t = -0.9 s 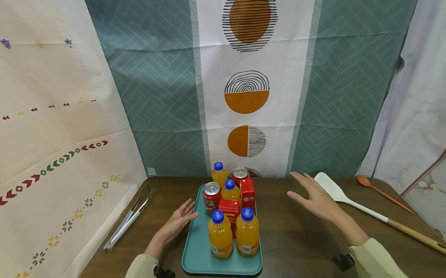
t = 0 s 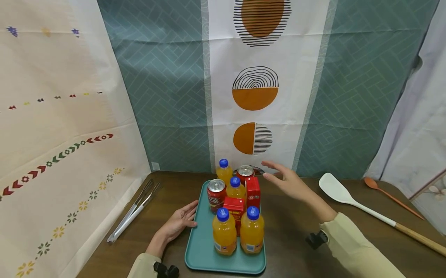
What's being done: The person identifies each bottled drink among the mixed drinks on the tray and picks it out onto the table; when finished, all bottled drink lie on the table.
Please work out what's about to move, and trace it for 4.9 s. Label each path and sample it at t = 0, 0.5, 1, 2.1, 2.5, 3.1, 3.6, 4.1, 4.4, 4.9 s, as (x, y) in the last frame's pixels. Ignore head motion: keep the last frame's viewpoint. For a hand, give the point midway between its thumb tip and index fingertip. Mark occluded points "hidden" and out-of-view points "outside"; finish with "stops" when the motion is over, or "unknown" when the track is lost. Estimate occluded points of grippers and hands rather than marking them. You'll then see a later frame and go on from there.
orange juice bottle with blue cap: (224, 173) (224, 173) (224, 173) (224, 173) (225, 174) (224, 167) (230, 148) (245, 135) (267, 137) (295, 155)
right hand: (261, 168) (238, 157) (226, 161) (220, 165) (219, 166) (220, 154) (230, 127) (250, 111) (273, 113) (299, 132)

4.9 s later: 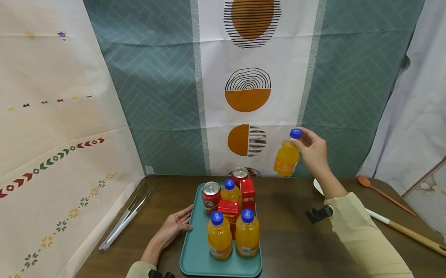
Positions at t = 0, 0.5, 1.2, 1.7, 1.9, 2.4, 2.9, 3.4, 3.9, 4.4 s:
orange juice bottle with blue cap: (288, 155) (299, 174) (314, 188) stops
right hand: (292, 133) (301, 153) (318, 168) (317, 169) (317, 169) (318, 166) (313, 160) (294, 166) (268, 173) (248, 178)

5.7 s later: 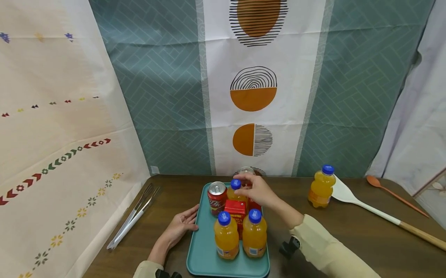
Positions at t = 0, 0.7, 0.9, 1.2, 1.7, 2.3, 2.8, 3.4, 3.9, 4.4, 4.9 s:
orange juice bottle with blue cap: (237, 194) (237, 194) (237, 194) (237, 194) (237, 195) (237, 195) (236, 189) (238, 168) (257, 158) (278, 166) (291, 180)
right hand: (233, 185) (232, 186) (231, 186) (231, 187) (231, 187) (230, 187) (231, 175) (235, 145) (257, 133) (280, 140) (292, 157)

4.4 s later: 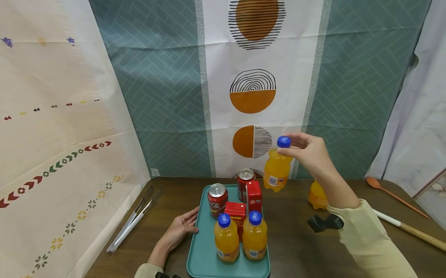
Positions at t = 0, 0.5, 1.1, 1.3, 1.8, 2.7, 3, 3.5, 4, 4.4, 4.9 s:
orange juice bottle with blue cap: (277, 167) (290, 181) (297, 188) (298, 189) (296, 191) (296, 190) stops
right hand: (279, 142) (291, 158) (299, 168) (300, 170) (297, 172) (297, 172) (297, 172) (300, 169) (295, 170) (274, 183) (259, 200)

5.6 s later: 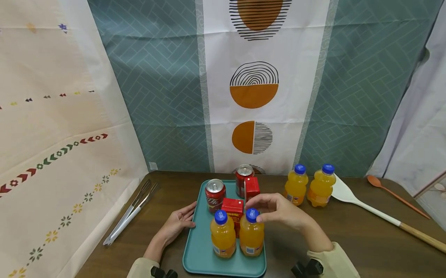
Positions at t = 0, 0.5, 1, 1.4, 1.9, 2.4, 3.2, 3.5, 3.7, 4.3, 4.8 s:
orange juice bottle with blue cap: (252, 233) (252, 233) (252, 233) (252, 233) (252, 233) (252, 233) (259, 231) (267, 226) (274, 223) (314, 216) (337, 209)
right hand: (249, 212) (248, 215) (247, 217) (247, 218) (247, 218) (246, 218) (255, 212) (265, 206) (273, 203) (315, 195) (342, 190)

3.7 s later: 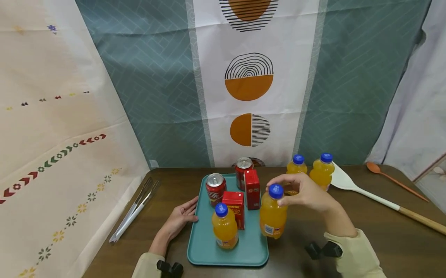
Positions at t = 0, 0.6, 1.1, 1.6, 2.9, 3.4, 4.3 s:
orange juice bottle with blue cap: (273, 213) (312, 206) (335, 198) stops
right hand: (271, 195) (313, 185) (339, 178) (342, 179) (342, 182) (345, 178) (323, 167)

